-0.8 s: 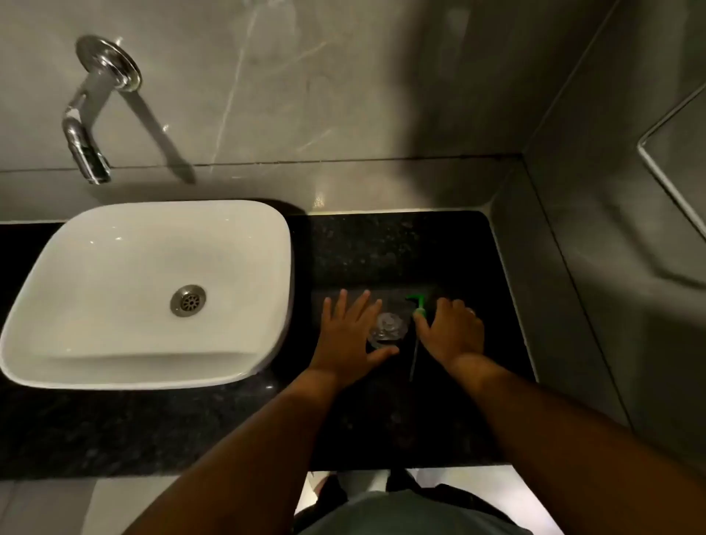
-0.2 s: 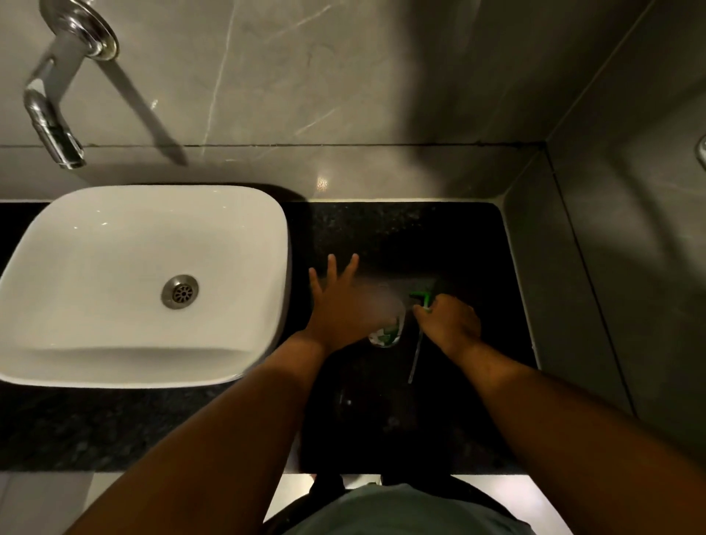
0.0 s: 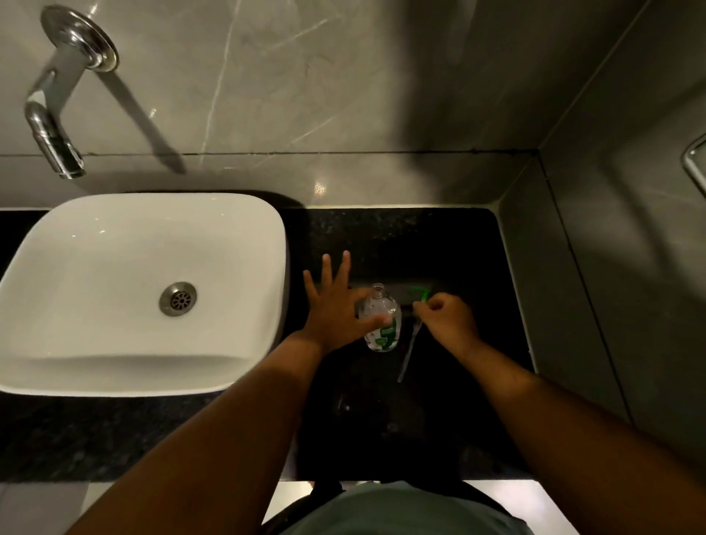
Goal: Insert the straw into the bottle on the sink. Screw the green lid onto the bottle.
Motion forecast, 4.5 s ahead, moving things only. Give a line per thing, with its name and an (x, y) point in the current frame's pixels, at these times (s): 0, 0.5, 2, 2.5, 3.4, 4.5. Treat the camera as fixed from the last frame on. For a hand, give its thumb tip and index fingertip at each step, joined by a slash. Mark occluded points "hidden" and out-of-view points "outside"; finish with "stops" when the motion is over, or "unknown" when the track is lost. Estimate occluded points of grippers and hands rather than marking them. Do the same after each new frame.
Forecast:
green pump lid with straw: (422, 302) (419, 187) (383, 276) (383, 281) (389, 285) (383, 288)
right hand: (415, 304)/(423, 316) (417, 188)/(416, 188) (381, 283)/(381, 275) (386, 296)/(391, 269) (395, 300)/(402, 269) (395, 303)/(400, 266)

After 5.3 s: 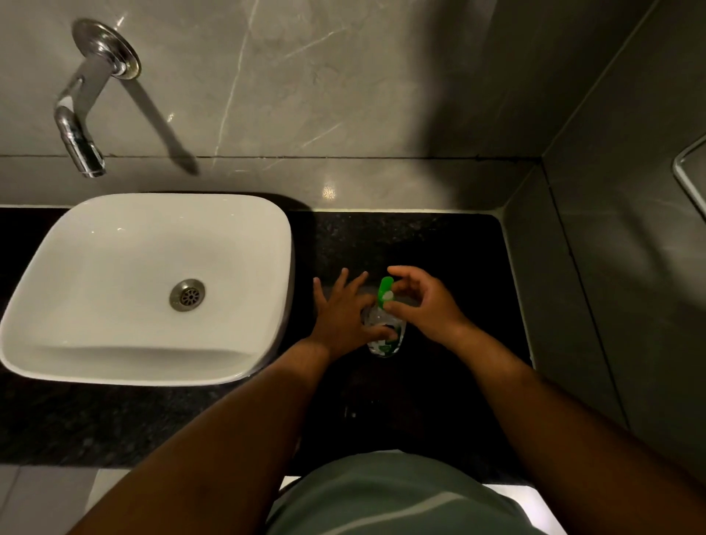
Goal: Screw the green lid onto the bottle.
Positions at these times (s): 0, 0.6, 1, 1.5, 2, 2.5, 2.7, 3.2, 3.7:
green pump lid with straw: (386, 291) (388, 289) (384, 287) (378, 290) (391, 304) (385, 326) stops
clear plastic soap bottle: (385, 329) (385, 328) (384, 329) (376, 326) (382, 327) (377, 338) stops
left hand: (394, 330)/(385, 292) (395, 328)/(386, 289) (391, 324)/(381, 292) (385, 324)/(375, 292) (396, 333)/(383, 301) (391, 348)/(378, 313) (387, 344)/(377, 311) (387, 345)/(380, 313) (391, 349)/(378, 312)
right hand: (384, 306)/(390, 270) (384, 306)/(380, 268) (379, 305)/(387, 275) (368, 305)/(385, 276) (381, 320)/(396, 285) (389, 342)/(393, 310) (374, 341)/(394, 313) (371, 340)/(380, 306) (372, 348)/(378, 303)

